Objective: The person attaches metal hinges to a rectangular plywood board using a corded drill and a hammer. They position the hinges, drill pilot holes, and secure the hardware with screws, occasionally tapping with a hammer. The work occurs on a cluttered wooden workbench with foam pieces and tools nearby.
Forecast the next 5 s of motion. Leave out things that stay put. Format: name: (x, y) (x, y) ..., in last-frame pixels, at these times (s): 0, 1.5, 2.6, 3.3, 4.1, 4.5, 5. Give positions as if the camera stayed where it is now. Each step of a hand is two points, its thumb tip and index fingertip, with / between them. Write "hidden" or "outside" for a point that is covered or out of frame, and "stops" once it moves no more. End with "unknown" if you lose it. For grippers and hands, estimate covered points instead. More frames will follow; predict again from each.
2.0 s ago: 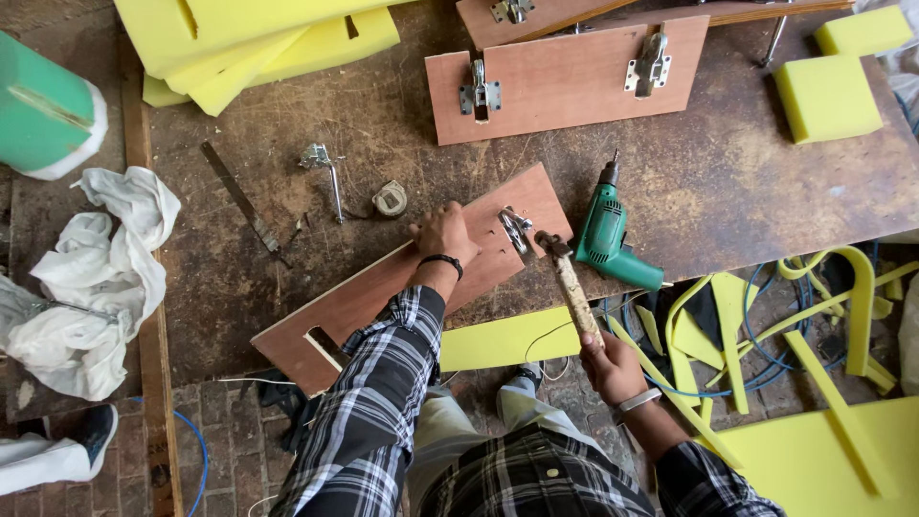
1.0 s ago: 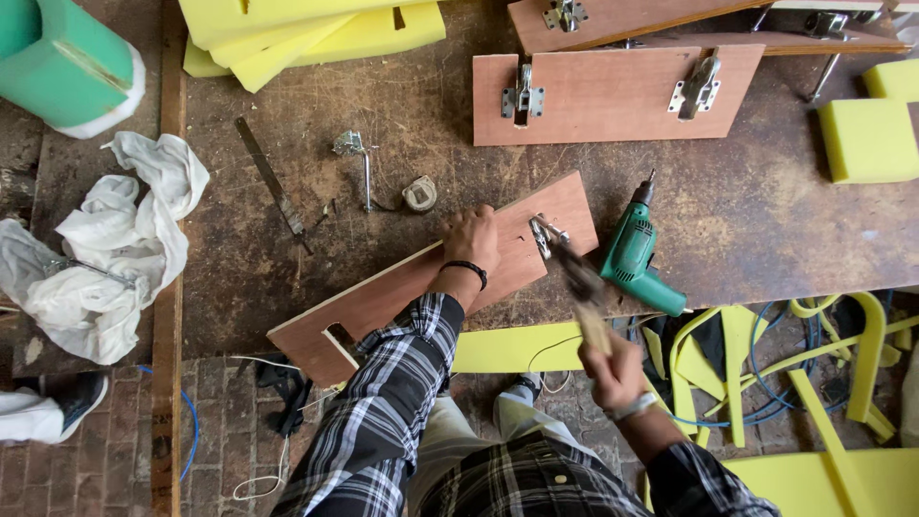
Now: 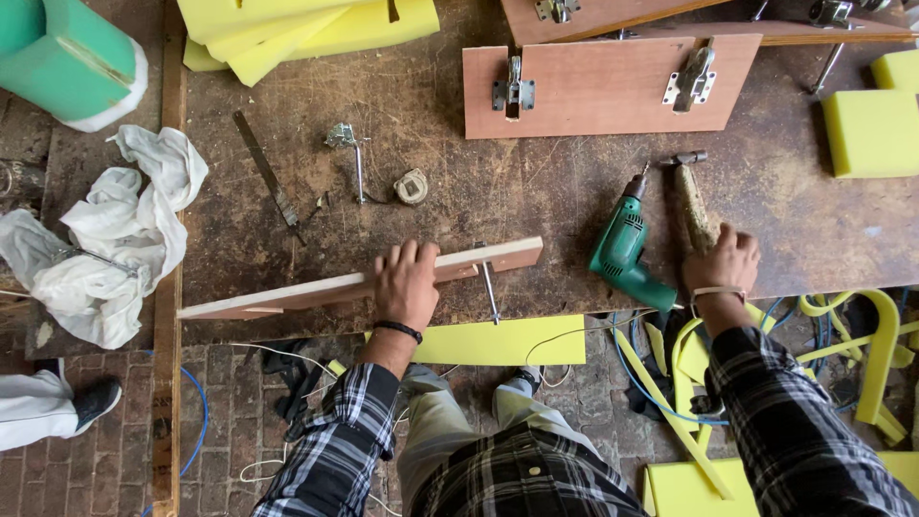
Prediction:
slotted plywood board with black lettering: (366, 284) (394, 294) (310, 247) (260, 254) stops
wooden-handled hammer: (696, 218) (546, 152) stops
metal hinge with rod: (345, 141) (345, 141) (345, 141) (300, 145) (243, 224) (231, 246) (204, 266)
left hand: (424, 276)/(429, 256) (443, 320)/(455, 308) (182, 241)/(174, 216) (109, 199)/(109, 181) (104, 206)/(119, 185) (113, 215)/(123, 206) (112, 236)/(123, 243)
right hand: (685, 245)/(719, 222) (586, 270)/(591, 271) (241, 227)/(241, 210) (186, 149)/(196, 150) (139, 229)/(149, 224) (149, 255)/(154, 250) (189, 269)/(192, 258)

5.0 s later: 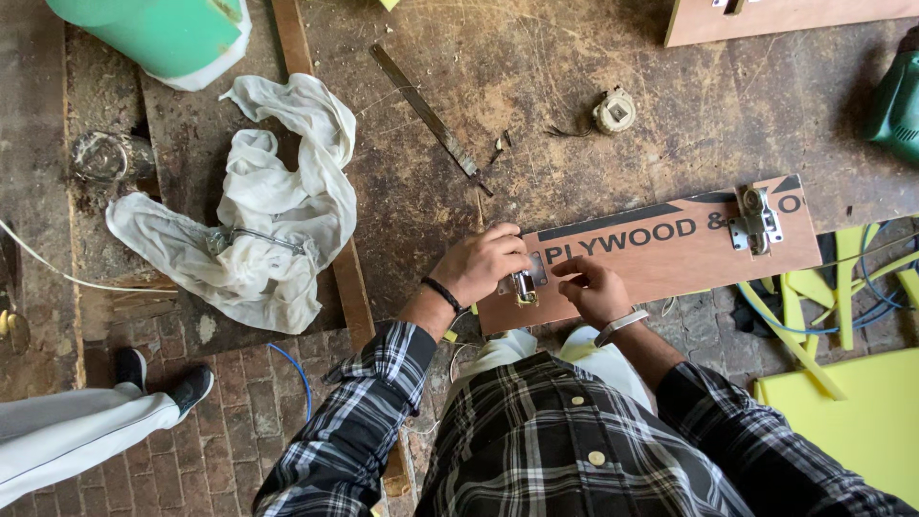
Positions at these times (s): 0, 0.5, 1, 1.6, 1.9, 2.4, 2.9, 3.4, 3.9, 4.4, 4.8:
small round tape measure: (615, 111) (615, 111) (615, 111) (615, 111) (615, 111) (603, 130) (560, 253) (590, 313) (553, 325) (536, 355) (538, 380)
left hand: (508, 259)/(527, 267) (509, 272)/(531, 251) (523, 289)/(517, 234) (526, 295)/(521, 239) (518, 276)/(507, 232) (497, 248)/(494, 226) (552, 242)/(548, 227) (616, 355)/(599, 347) (586, 387)/(582, 378) (548, 390)/(558, 374) (510, 339)/(510, 317)
right hand: (563, 286)/(557, 272) (545, 280)/(543, 261) (552, 279)/(547, 261) (553, 289)/(549, 267) (554, 275)/(547, 254) (596, 137)/(619, 83) (560, 269)/(593, 201) (622, 380)/(660, 320) (599, 418)/(602, 371) (553, 411)/(563, 377) (543, 397)/(531, 400)

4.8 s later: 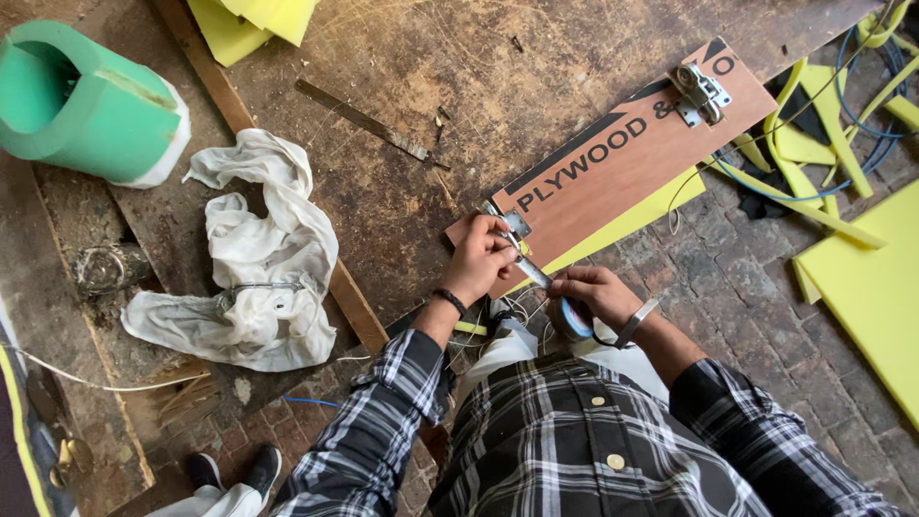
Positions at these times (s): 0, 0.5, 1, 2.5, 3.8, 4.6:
small round tape measure: (572, 316) (574, 295) (572, 294) (575, 297) (575, 297) (558, 318)
left hand: (510, 250)/(503, 233) (504, 242)/(478, 199) (501, 244)/(479, 204) stops
right hand: (558, 289)/(550, 297) (561, 271)/(552, 285) (558, 272)/(547, 286) (563, 274)/(551, 287) (562, 276)/(549, 288) (541, 297)/(532, 312)

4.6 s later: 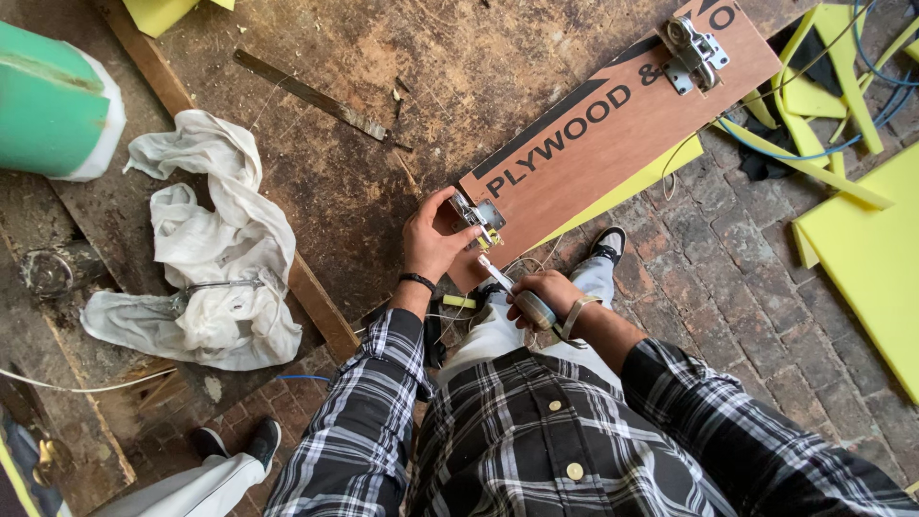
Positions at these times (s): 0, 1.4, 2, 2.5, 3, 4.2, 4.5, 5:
small round tape measure: (536, 309) (523, 305) (542, 307) (528, 179) (488, 51) (468, 58) stops
green corded drill: hidden hidden hidden outside outside (629, 214) (587, 241) (574, 269)
small dark screw: hidden hidden hidden hidden hidden (397, 136) (451, 201) (459, 232)
left hand: (477, 230)/(453, 190) (478, 230)/(452, 193) (458, 222)/(433, 190) (520, 153)/(531, 151) (494, 77)/(484, 47) (413, 128)/(408, 120) (441, 203)/(448, 199) (445, 225)/(452, 224)
right hand: (520, 283)/(511, 299) (510, 279)/(501, 294) (533, 268)/(513, 277) (556, 159)/(570, 128) outside (659, 275)/(654, 261) (625, 307)/(609, 274) (624, 329)/(611, 296)

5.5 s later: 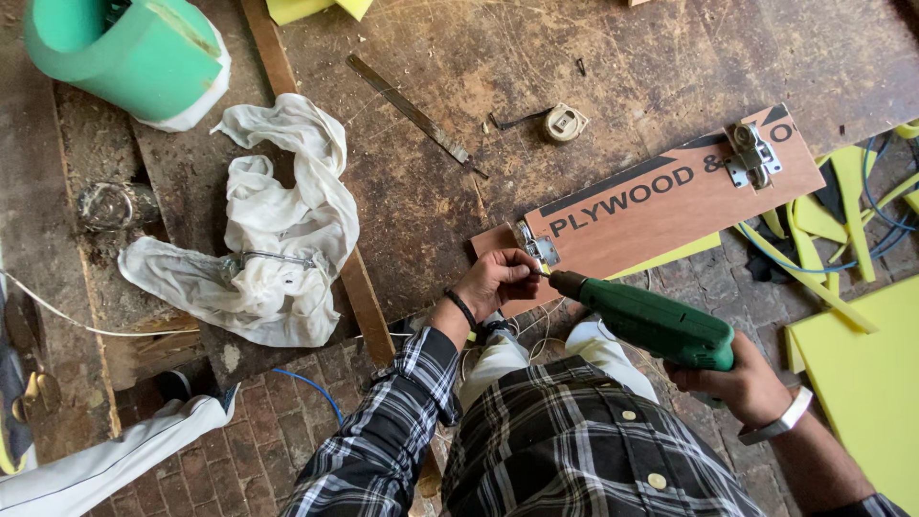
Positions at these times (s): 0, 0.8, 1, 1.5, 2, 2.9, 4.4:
green corded drill: (653, 322) (655, 300) (647, 291) (641, 285) (638, 284) (616, 269) (614, 283)
small dark screw: (540, 274) (564, 266) (560, 264) (555, 264) (553, 263) (548, 261) hidden
left hand: (526, 265)/(534, 266) (545, 253)/(537, 215) (544, 253)/(536, 215) (546, 253)/(537, 215) (546, 254)/(536, 216) (546, 251)/(536, 213) (543, 255)/(540, 221)
right hand: (680, 380)/(671, 352) (686, 350)/(699, 341) (679, 339)/(694, 325) (676, 333)/(695, 315) (674, 332)/(691, 313) (664, 301)/(674, 287) (670, 313)/(674, 302)

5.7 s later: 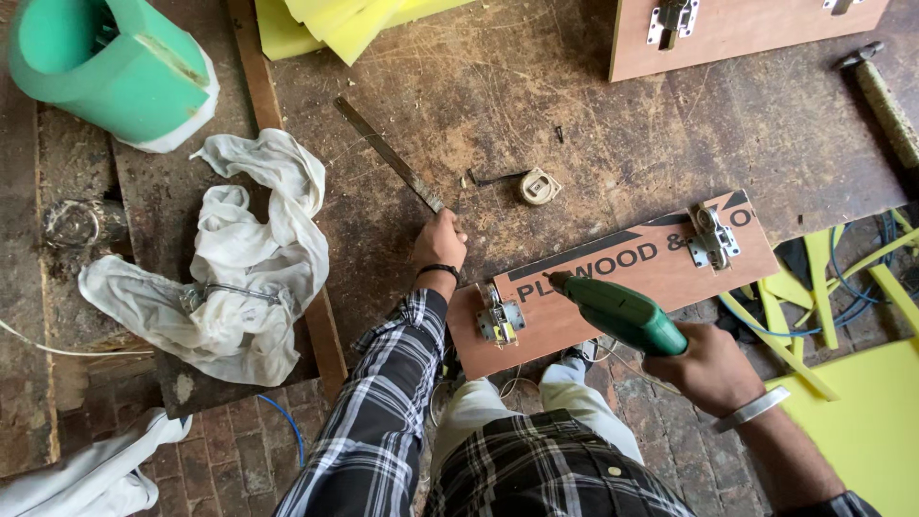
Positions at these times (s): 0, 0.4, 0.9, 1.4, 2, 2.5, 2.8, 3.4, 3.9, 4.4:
green corded drill: (622, 313) (597, 348) (585, 392) (582, 397) (580, 373) (564, 369) (546, 359) (532, 346) (568, 343) (646, 328)
small dark screw: (455, 223) (494, 302) (487, 347) (511, 345) (487, 343) (478, 344) hidden hidden hidden hidden
left hand: (461, 232)/(453, 226) (477, 287)/(485, 292) (475, 332)/(485, 341) (511, 347)/(522, 343) (454, 340)/(462, 355) (490, 341)/(492, 343) (489, 349)/(487, 346) (495, 347)/(493, 349) (468, 352)/(457, 358) (473, 171)/(473, 157)
right hand: (647, 363)/(662, 352) (628, 409)/(620, 393) (612, 450)/(622, 438) (608, 450)/(619, 435) (607, 423)/(624, 413) (591, 417)/(606, 397) (584, 401)/(594, 385) (573, 375)/(581, 360) (603, 387)/(609, 355) (656, 379)/(670, 377)

